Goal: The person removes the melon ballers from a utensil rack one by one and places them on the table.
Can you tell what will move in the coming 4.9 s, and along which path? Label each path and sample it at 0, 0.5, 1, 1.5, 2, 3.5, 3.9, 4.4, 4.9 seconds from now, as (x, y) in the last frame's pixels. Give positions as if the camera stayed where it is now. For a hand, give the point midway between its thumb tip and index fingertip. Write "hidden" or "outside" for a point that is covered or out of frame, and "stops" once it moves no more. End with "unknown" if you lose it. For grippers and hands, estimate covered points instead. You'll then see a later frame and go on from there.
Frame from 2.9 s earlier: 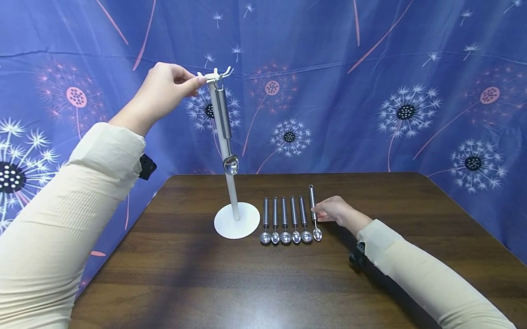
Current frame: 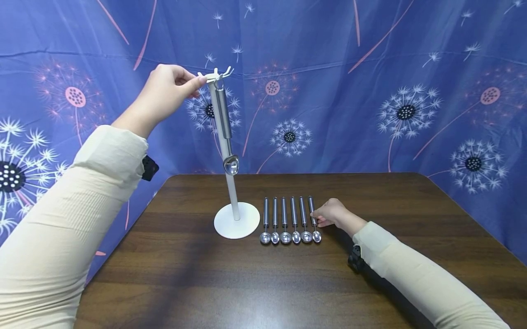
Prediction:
large steel melon baller: (226, 130) (226, 130) (226, 130) (226, 130) (226, 130) (224, 131) (223, 131) (227, 127) (242, 132)
right hand: (319, 217) (320, 210) (313, 188) (298, 168) (274, 156) (227, 138) (227, 135) (231, 130) (246, 136)

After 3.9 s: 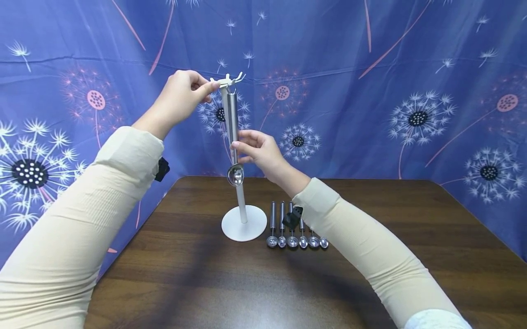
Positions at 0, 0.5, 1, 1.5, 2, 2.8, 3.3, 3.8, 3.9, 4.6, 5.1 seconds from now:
large steel melon baller: (234, 134) (237, 130) (252, 135) (279, 145) (303, 157) (329, 180) (332, 192) (334, 210) (334, 212) (332, 218) (332, 219)
right hand: (238, 138) (242, 133) (256, 139) (283, 147) (308, 158) (334, 179) (338, 192) (339, 209) (339, 211) (337, 219) (337, 219)

